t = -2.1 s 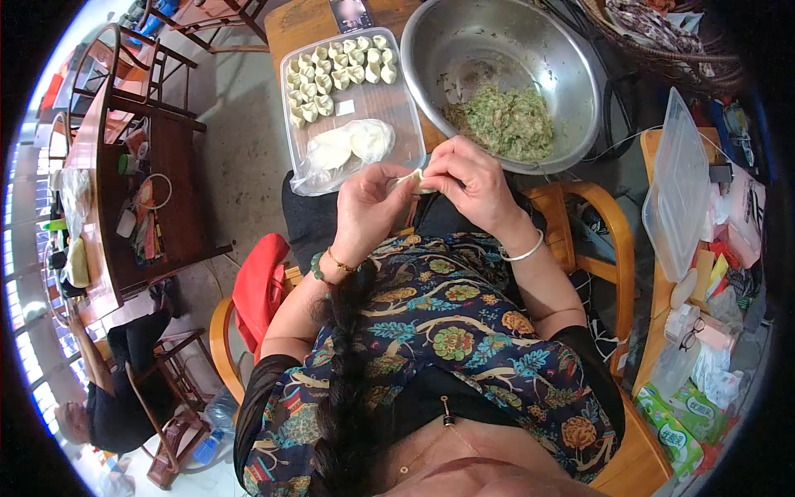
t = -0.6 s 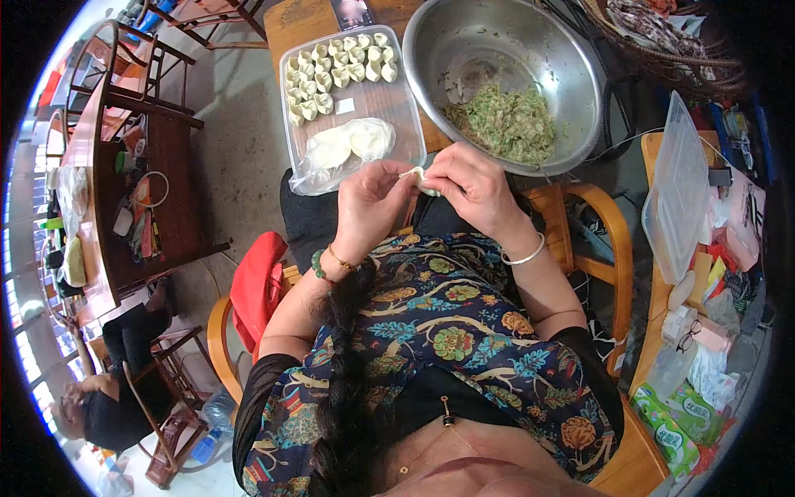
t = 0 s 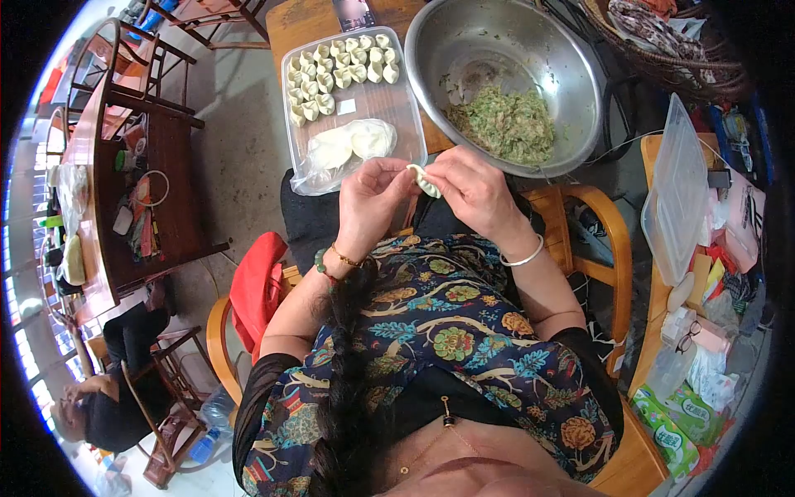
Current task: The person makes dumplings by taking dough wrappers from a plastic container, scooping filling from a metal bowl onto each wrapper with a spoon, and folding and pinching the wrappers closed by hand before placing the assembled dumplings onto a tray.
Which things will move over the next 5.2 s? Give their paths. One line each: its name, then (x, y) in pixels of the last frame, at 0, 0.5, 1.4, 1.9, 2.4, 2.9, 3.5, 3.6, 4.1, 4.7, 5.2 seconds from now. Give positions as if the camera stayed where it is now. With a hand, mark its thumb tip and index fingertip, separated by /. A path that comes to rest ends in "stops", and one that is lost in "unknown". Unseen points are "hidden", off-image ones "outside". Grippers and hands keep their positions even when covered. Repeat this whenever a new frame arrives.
pleated white dumpling: (425, 181) (428, 185) (418, 182) (412, 180) (408, 178) (381, 160) (348, 137) (348, 110) (343, 94) stops
left hand: (409, 172)/(411, 167) (412, 184)/(417, 172) (377, 152)/(440, 163) (377, 152)/(425, 147) (389, 163)/(416, 145) (365, 164)/(380, 133) (348, 172)/(321, 135) (338, 177)/(314, 140) (317, 196)/(321, 171) (315, 197)/(322, 178) (319, 191)/(293, 171)
right hand: (434, 180)/(433, 173) (432, 176)/(433, 166) (424, 189)/(414, 175) (419, 182)/(408, 168) (415, 177)/(403, 160) (390, 157)/(398, 181) (345, 138)/(348, 145) (344, 118)/(354, 117) (340, 97)/(349, 96) (334, 101)/(343, 99) (335, 168)/(334, 165)

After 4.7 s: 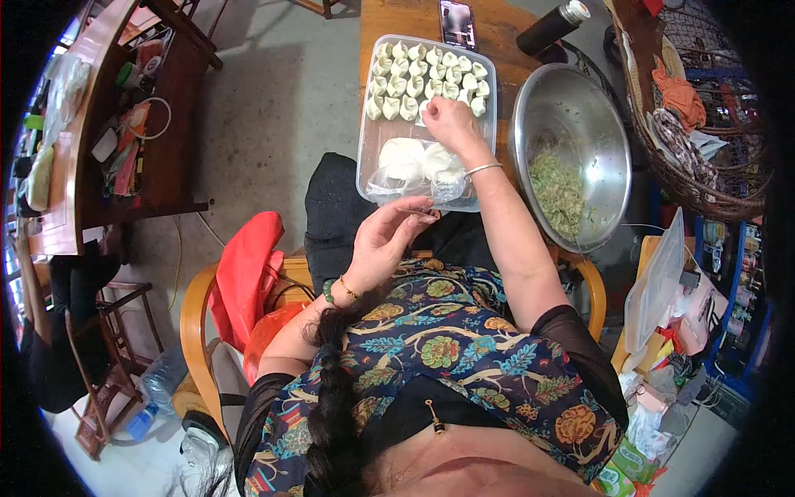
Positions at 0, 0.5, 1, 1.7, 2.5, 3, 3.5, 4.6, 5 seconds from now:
round dough wrapper / dumpling: hidden hidden hidden hidden (408, 143) (458, 213) (515, 233) (536, 238) (535, 238)
left hand: (415, 219)/(425, 201) (413, 211)/(401, 183) (392, 171)/(382, 171) (389, 169)/(376, 167) (393, 163)/(385, 149) (437, 180)/(469, 189) (525, 218)/(521, 223) (548, 220)/(541, 229) (547, 221)/(540, 228)
right hand: (425, 113)/(431, 113) (442, 196)/(439, 192) (414, 180)/(414, 168) (411, 170)/(415, 164) (412, 139)/(416, 132) (474, 244)/(474, 221) (590, 249)/(593, 250) (613, 236)/(609, 235) (605, 243)/(605, 242)

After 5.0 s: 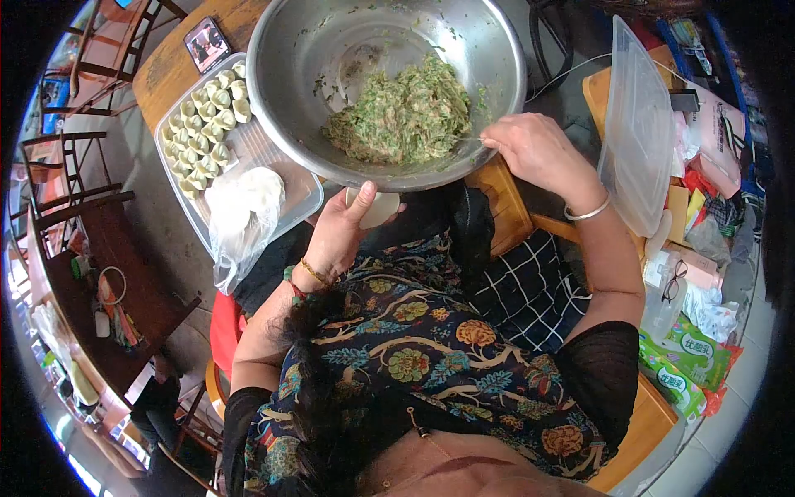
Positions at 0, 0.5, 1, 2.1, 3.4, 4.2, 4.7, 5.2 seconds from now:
round dough wrapper / dumpling: (374, 206) (373, 205) (363, 209) (282, 227) (308, 214) (310, 219) (329, 237) (331, 233)
metal spoon: (472, 139) (464, 152) (439, 160) (342, 209) (351, 210) (477, 102) (365, 235) (370, 208)
left hand: (368, 181)/(385, 183) (368, 182)/(385, 183) (365, 192)/(378, 187) (281, 238)/(280, 184) (260, 205)/(313, 176) (267, 207)/(313, 180) (285, 212)/(343, 201) (291, 214)/(342, 203)
right hand: (492, 143)/(495, 139) (481, 154)/(488, 157) (465, 158)/(459, 164) (387, 222)/(383, 209) (407, 223)/(386, 210) (494, 115)/(499, 108) (416, 222)/(412, 212) (407, 200)/(415, 198)

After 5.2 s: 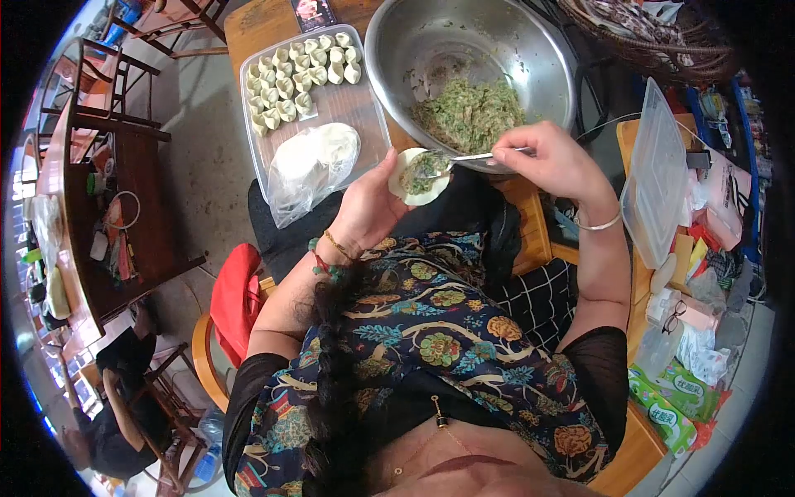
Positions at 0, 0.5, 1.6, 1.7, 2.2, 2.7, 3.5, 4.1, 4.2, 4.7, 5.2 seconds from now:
round dough wrapper / dumpling: (419, 176) (435, 171) (419, 172) (418, 171) (411, 171) (412, 182) (405, 178) (394, 174) (392, 176) (386, 170) (388, 183)
metal spoon: (465, 158) (480, 161) (509, 128) (512, 136) (510, 144) (507, 155) stops
left hand: (392, 148)/(433, 156) (403, 151)/(430, 153) (395, 151)/(423, 150) (392, 148)/(422, 147) (375, 144)/(414, 143) (376, 148)/(423, 160) (402, 175)/(409, 173) (398, 174)/(401, 165) (399, 180)/(401, 170) (389, 172)/(393, 164) (400, 184)/(399, 173)
right hand: (498, 157)/(499, 161) (514, 159)/(509, 166) (528, 138)/(530, 137) (520, 146)/(525, 148) (459, 196)/(447, 177) (437, 183)/(435, 173) (421, 169)/(421, 154) (417, 169)/(417, 164) (414, 171)/(414, 165) (410, 170)/(410, 170) (409, 181)/(407, 168)

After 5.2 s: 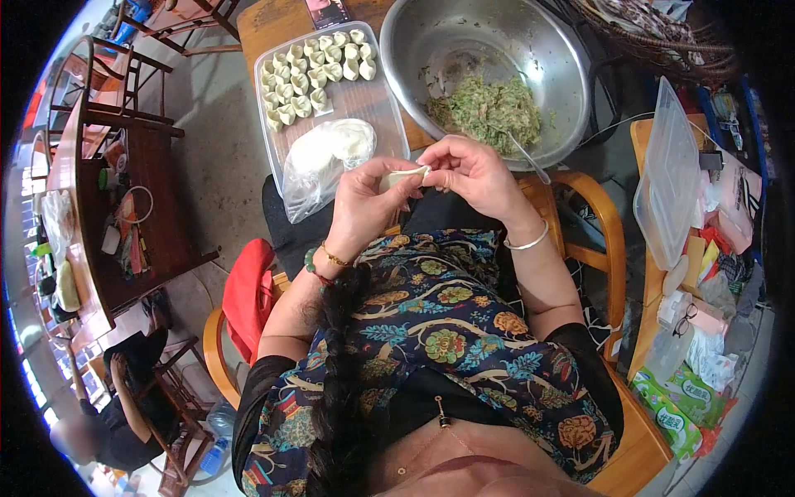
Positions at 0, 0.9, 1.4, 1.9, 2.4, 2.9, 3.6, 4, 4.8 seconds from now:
round dough wrapper / dumpling: (405, 178) (410, 174) (417, 174) (418, 168) (422, 175) (426, 172) (421, 173) (424, 175) (413, 175)
left hand: (416, 179)/(416, 168) (415, 173)/(411, 159) (412, 171)/(411, 166) (403, 161)/(405, 156) (411, 171)/(411, 169) (405, 171)/(405, 163) (404, 167)/(405, 161) (404, 176)/(407, 163) (364, 146)/(432, 161)
right hand: (425, 177)/(424, 163) (430, 168)/(436, 160) (427, 170)/(431, 157) (434, 162)/(439, 155) (428, 171)/(427, 158) (433, 169)/(433, 153) (427, 171)/(428, 160) (429, 169)/(430, 159) (419, 183)/(414, 174)

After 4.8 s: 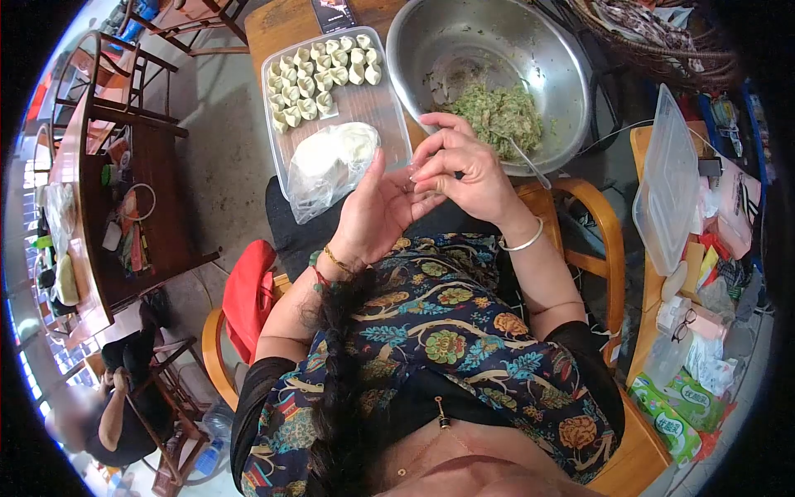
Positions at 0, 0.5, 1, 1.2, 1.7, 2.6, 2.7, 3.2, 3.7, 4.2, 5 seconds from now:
round dough wrapper / dumpling: (417, 176) (410, 176) (409, 174) (410, 164) (393, 154) (322, 118) (326, 105) (332, 98) stops
left hand: (371, 147)/(435, 164) (372, 147)/(427, 149) (382, 154)/(414, 150) (385, 156)/(418, 143) (386, 167)/(393, 133) (310, 166)/(290, 136) (297, 171)/(281, 143) (272, 187)/(270, 163) (266, 192)/(268, 172) (313, 202)/(296, 195) (262, 179)/(268, 181)
right hand: (423, 185)/(418, 176) (419, 180)/(404, 165) (416, 176)/(398, 161) (410, 171)/(404, 128) (401, 165)/(396, 129) (325, 119)/(332, 124) (325, 106)/(335, 107) (333, 97)/(343, 96) (330, 95)/(339, 95) (317, 176)/(318, 169) (325, 168)/(319, 158)

